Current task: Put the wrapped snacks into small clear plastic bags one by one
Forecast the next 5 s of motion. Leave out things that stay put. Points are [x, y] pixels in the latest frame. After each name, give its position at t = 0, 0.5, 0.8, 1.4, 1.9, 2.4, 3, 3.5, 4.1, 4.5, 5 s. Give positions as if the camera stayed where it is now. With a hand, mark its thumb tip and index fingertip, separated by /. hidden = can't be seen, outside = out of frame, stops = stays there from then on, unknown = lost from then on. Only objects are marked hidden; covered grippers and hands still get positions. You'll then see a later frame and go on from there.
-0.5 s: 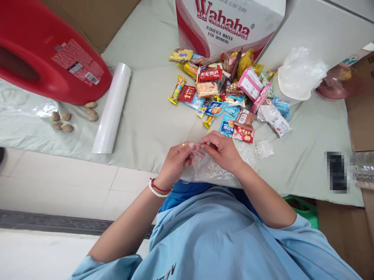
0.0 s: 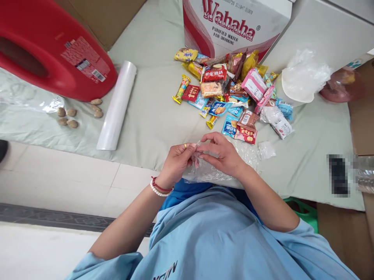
clear plastic wrap sheet: [217, 166] [208, 157] [211, 165] [237, 165] [223, 161] [225, 162] [222, 158] stops
pink and white snack packet: [265, 100] [265, 100] [265, 100] [265, 100] [265, 100] [265, 100] [265, 100] [281, 93] [252, 97] [251, 101] [274, 106]
pink and white snack packet: [255, 85] [255, 85] [255, 85] [255, 85] [255, 85] [255, 85] [255, 85] [255, 85] [249, 100] [249, 103] [265, 106]
crumpled clear plastic wrap sheet: [266, 150] [266, 150] [266, 150] [266, 150] [266, 150] [266, 150] [280, 126] [284, 131] stops
left hand: [200, 143]/[199, 156] [185, 138]/[188, 146] [166, 165]/[164, 155] [207, 142]/[205, 146] [192, 151]/[190, 157] [206, 160]/[215, 155] [198, 152]/[204, 141] [199, 159]/[202, 141] [199, 160]/[201, 142] [202, 166]/[200, 143] [204, 174]/[201, 143]
right hand: [201, 154]/[197, 152] [227, 167]/[221, 168] [239, 190]/[232, 189] [260, 197]/[253, 193] [235, 151]/[233, 148] [233, 145]/[230, 148] [279, 116]/[278, 130] [278, 93]/[275, 95] [250, 110]/[253, 86] [246, 115]/[250, 92] [254, 119]/[262, 101]

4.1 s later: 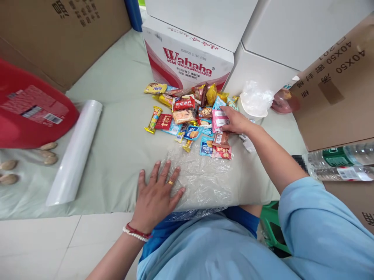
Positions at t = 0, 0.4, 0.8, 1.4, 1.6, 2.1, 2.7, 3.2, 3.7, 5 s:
pink and white snack packet: [221, 119] [221, 122] [233, 131] [223, 158] [222, 154] [198, 181] [200, 179] [211, 175] [219, 173] [201, 181]
pink and white snack packet: [219, 122] [219, 124] [227, 133] [218, 159] [218, 158] [194, 182] [193, 181] [196, 181] stops
left hand: [181, 187]/[180, 169] [185, 194]/[179, 169] [189, 201]/[181, 169] [189, 209]/[181, 175] [188, 207]/[179, 173] [186, 205]/[178, 173] [180, 206]/[169, 173] [175, 203]/[165, 175] [182, 201]/[172, 172] [166, 206]/[172, 185]
right hand: [222, 130]/[220, 110] [220, 134]/[219, 115] [222, 143]/[225, 126] [215, 153]/[215, 152] [211, 161]/[215, 153] [202, 190]/[196, 169] [202, 192]/[200, 166] [218, 187]/[216, 168] [214, 186]/[213, 166] [239, 214]/[237, 194]

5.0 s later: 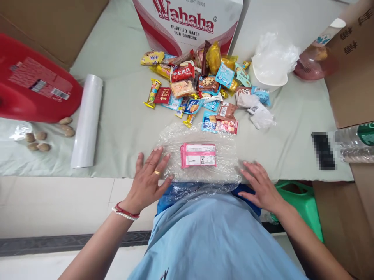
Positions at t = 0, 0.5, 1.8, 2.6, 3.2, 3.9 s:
clear plastic wrap sheet: [199, 159] [198, 160] [195, 146] [194, 157] [207, 152] [202, 154]
left hand: [169, 175]/[171, 156] [171, 183]/[179, 178] [193, 155]/[197, 147] [148, 144]/[154, 140] [201, 158]/[204, 158] [202, 168]/[207, 157]
right hand: [240, 188]/[239, 169] [236, 171]/[231, 170] [196, 128]/[198, 131] [204, 163]/[192, 164] [204, 179]/[199, 173] [214, 147]/[215, 148]

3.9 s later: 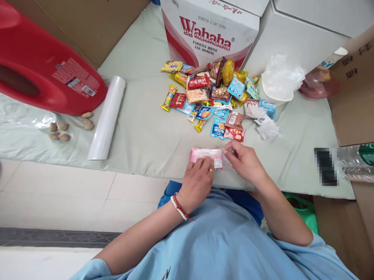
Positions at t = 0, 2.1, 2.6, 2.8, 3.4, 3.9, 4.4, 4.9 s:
clear plastic wrap sheet: [209, 158] hidden [317, 81] [315, 84] stops
pink and white snack packet: [208, 158] hidden [317, 81] [315, 84] stops
crumpled clear plastic wrap sheet: [268, 129] [268, 129] [268, 129] [268, 129] [250, 140] [215, 160] [216, 155] [221, 159]

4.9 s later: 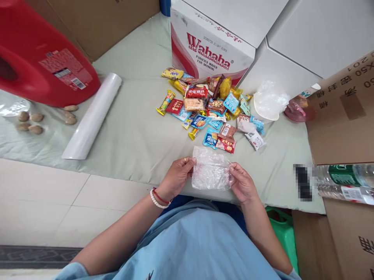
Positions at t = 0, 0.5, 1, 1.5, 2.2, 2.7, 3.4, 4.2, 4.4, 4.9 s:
crumpled clear plastic wrap sheet: [211, 169] [210, 168] [213, 168] [211, 171] [204, 177] [210, 167] [196, 167] [192, 159] [190, 162] [184, 163]
left hand: [200, 159]/[195, 168] [199, 163]/[195, 153] [189, 147]/[187, 147] [186, 146]/[184, 152] [184, 165]/[180, 162] [181, 182]/[187, 185] [174, 148]/[174, 141] [164, 158]/[170, 159] [166, 158]/[163, 166] [167, 169]/[168, 156]
right hand: [230, 168]/[231, 169] [226, 171]/[225, 171] [237, 172]/[237, 173] [228, 184]/[235, 166] [220, 154]/[222, 156] [206, 126]/[204, 126] [202, 202]/[195, 197] [182, 191]/[181, 191] [183, 210]/[185, 211] [197, 113]/[195, 100]

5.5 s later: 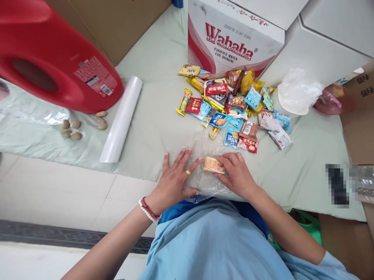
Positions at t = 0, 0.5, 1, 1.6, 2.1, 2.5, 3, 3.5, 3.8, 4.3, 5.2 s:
crumpled clear plastic wrap sheet: [207, 166] [207, 166] [207, 166] [215, 170] [211, 171] stops
beige pastry in clear wrapper: [214, 165] [232, 158] [211, 163] [210, 165] [211, 161] [213, 171] [227, 158] [208, 167] [208, 167] hidden hidden
blue snack packet: [219, 120] [219, 120] [219, 120] [219, 120] [219, 120] [219, 120] [219, 120] [219, 120] [216, 115] [208, 170] [211, 163]
left hand: [195, 188]/[200, 159] [179, 187]/[187, 160] [181, 188]/[184, 159] [187, 173]/[197, 171] [194, 181]/[195, 162] [195, 184]/[196, 161] [191, 188]/[195, 162] [189, 176]/[194, 157] [191, 178]/[195, 157] [195, 182]/[194, 157] [191, 184]/[192, 162]
right hand: [217, 172]/[216, 159] [237, 160]/[232, 157] [220, 181]/[217, 170] [237, 213]/[234, 213] [217, 168]/[213, 156] [221, 160]/[219, 164] [225, 165]/[226, 151] [216, 159]/[213, 148] [226, 120]/[221, 118] [215, 167]/[220, 157] [214, 173]/[206, 153]

